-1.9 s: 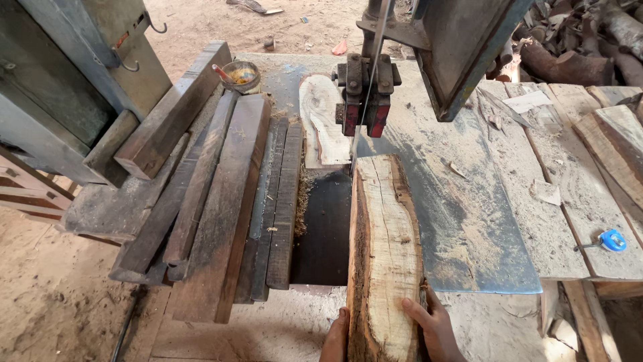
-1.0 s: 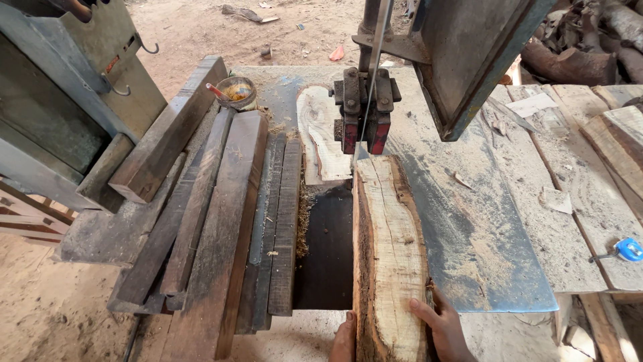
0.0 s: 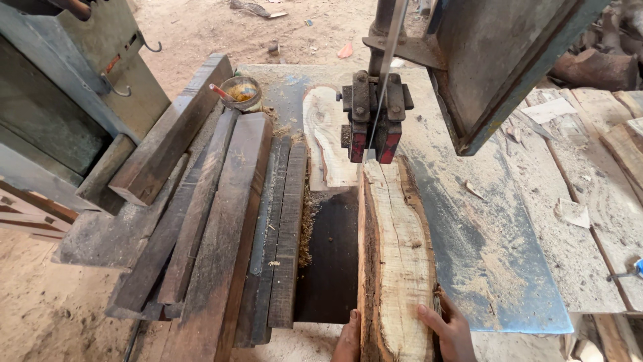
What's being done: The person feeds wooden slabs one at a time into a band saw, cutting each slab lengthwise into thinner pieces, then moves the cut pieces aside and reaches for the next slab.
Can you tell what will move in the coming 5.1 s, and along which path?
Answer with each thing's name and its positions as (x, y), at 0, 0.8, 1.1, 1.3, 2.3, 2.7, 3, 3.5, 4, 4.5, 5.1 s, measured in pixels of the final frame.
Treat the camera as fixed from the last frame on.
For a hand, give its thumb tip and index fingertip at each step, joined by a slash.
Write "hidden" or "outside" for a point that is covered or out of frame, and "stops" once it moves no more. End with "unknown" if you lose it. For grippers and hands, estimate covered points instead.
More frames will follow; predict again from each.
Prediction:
thick bark-edged wooden slab: (397, 268) (396, 261) (395, 259) (394, 256) (393, 245) (393, 241) (392, 239) (392, 234) stops
left hand: (353, 305)/(372, 312) (354, 296)/(369, 321) (353, 292)/(360, 334) (353, 290)/(357, 331) (354, 279)/(358, 316) (354, 275)/(357, 313) (354, 272)/(358, 305) (353, 267)/(356, 305) (347, 274)/(365, 281) (378, 293)/(351, 281) (380, 291)/(355, 273)
right hand: (423, 308)/(428, 290) (419, 295)/(429, 282) (416, 292)/(421, 282) (414, 290)/(420, 281) (413, 276)/(423, 271) (415, 270)/(421, 261) (415, 266)/(418, 255) (414, 260)/(419, 253) (410, 257)/(408, 249) (421, 301)/(419, 280) (408, 297)/(413, 274)

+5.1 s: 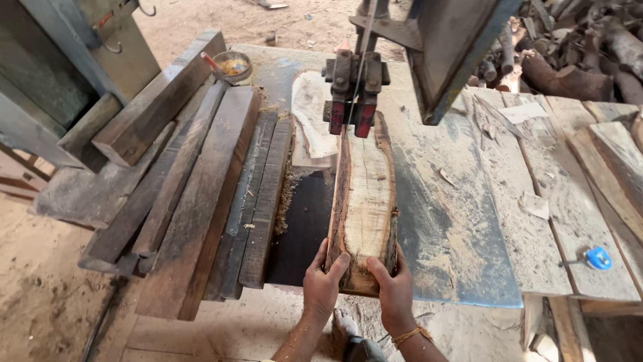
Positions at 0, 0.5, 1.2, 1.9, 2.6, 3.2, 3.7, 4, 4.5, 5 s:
thick bark-edged wooden slab: (365, 199) (364, 196) (363, 190) (364, 184) (362, 176) (362, 171) (362, 167) (361, 165) stops
left hand: (346, 252)/(327, 239) (347, 248)/(327, 234) (346, 240)/(326, 228) (348, 231)/(330, 218) (349, 225)/(331, 211) (348, 219)/(331, 206) (349, 214)/(331, 203) (350, 212)/(331, 202) (357, 235)/(319, 228) (354, 236)/(329, 215)
right hand: (371, 258)/(380, 241) (371, 252)/(381, 236) (370, 243)/(383, 230) (372, 235)/(384, 221) (372, 227)/(383, 212) (373, 221)/(384, 208) (374, 215)/(386, 202) (373, 215)/(384, 200) (357, 249)/(386, 200) (352, 247)/(379, 191)

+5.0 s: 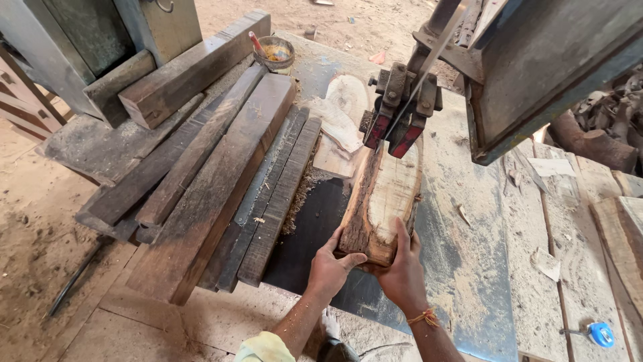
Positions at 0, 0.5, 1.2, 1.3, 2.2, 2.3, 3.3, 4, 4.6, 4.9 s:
thick bark-edged wooden slab: (387, 181) (386, 178) (390, 173) (393, 172) (394, 165) (394, 164) (393, 159) stops
left hand: (366, 257)/(342, 227) (367, 253)/(345, 221) (370, 246)/(350, 213) (373, 243)/(355, 209) (370, 238)/(353, 200) (371, 236)/(354, 198) (372, 222)/(362, 187) (352, 169)/(366, 162) (361, 167)/(367, 160) (364, 166)/(369, 157)
right hand: (360, 267)/(401, 216) (365, 260)/(401, 212) (367, 252)/(405, 204) (368, 252)/(406, 201) (366, 241)/(406, 195) (366, 239)/(406, 195) (369, 231)/(406, 186) (372, 226)/(407, 181) (373, 221)/(408, 177) (373, 217)/(409, 174)

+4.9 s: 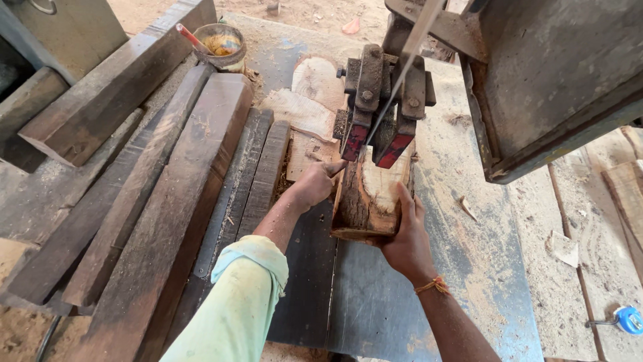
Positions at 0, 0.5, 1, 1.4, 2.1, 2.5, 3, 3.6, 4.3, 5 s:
thick bark-edged wooden slab: (379, 161) (378, 158) (376, 157) (377, 155) (377, 150) (376, 149) (375, 148) (375, 144) (376, 140) (379, 136)
left hand: (346, 175)/(351, 161) (337, 176)/(353, 161) (329, 179)/(352, 161) (328, 173)/(347, 162) (333, 166)/(350, 161) (345, 159)/(355, 161) (351, 154)/(357, 155) (338, 154)/(348, 154) (335, 153)/(344, 142) (343, 148)/(349, 139)
right hand: (364, 239)/(402, 183) (366, 236)/(400, 179) (366, 231)/(400, 174) (366, 226)/(400, 170) (366, 219)/(401, 163) (367, 216)/(400, 160) (366, 208)/(398, 153) (367, 200)/(391, 157) (367, 194)/(389, 156) (371, 187)/(394, 154)

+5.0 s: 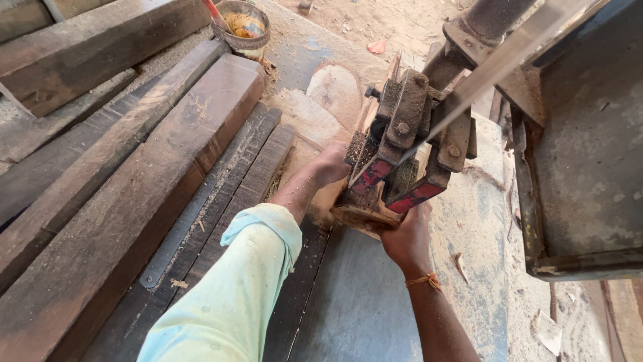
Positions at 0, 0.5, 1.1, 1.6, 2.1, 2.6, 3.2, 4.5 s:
thick bark-edged wooden slab: (390, 169) (386, 159) (404, 128) (415, 136) (430, 287) outside outside outside
left hand: (347, 170)/(356, 162) (231, 221)/(239, 189) (183, 323)/(175, 290) (181, 322)/(181, 296) outside/(245, 353) outside outside outside
right hand: (368, 223)/(403, 194) (366, 217)/(397, 188) (410, 205)/(432, 168) (405, 190)/(448, 153) outside outside outside outside

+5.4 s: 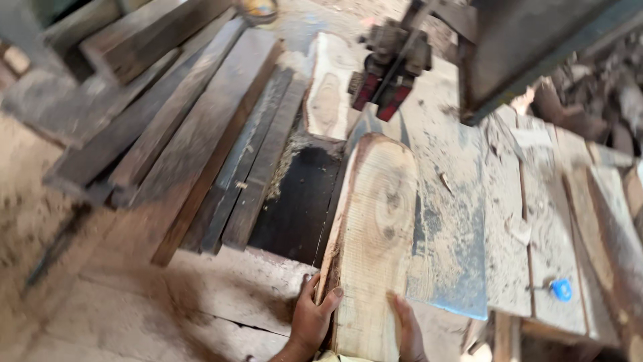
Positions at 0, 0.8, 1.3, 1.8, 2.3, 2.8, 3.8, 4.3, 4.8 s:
thick bark-edged wooden slab: (372, 246) (366, 239) (372, 226) (376, 213) (377, 197) (376, 182) (373, 164) (375, 158) (372, 148)
left hand: (340, 289)/(325, 276) (333, 282)/(314, 278) (341, 267)/(320, 258) (347, 244)/(321, 241) (350, 223)/(325, 222) (353, 208)/(329, 207) (405, 223)/(394, 191) (413, 214)/(402, 187) (413, 204)/(402, 178)
right hand: (400, 295)/(384, 287) (393, 286)/(376, 282) (402, 268)/(388, 267) (405, 248)/(388, 249) (404, 226)/(391, 228) (405, 209)/(393, 212) (408, 197)/(387, 196) (410, 194)/(394, 189) (413, 184)/(396, 179)

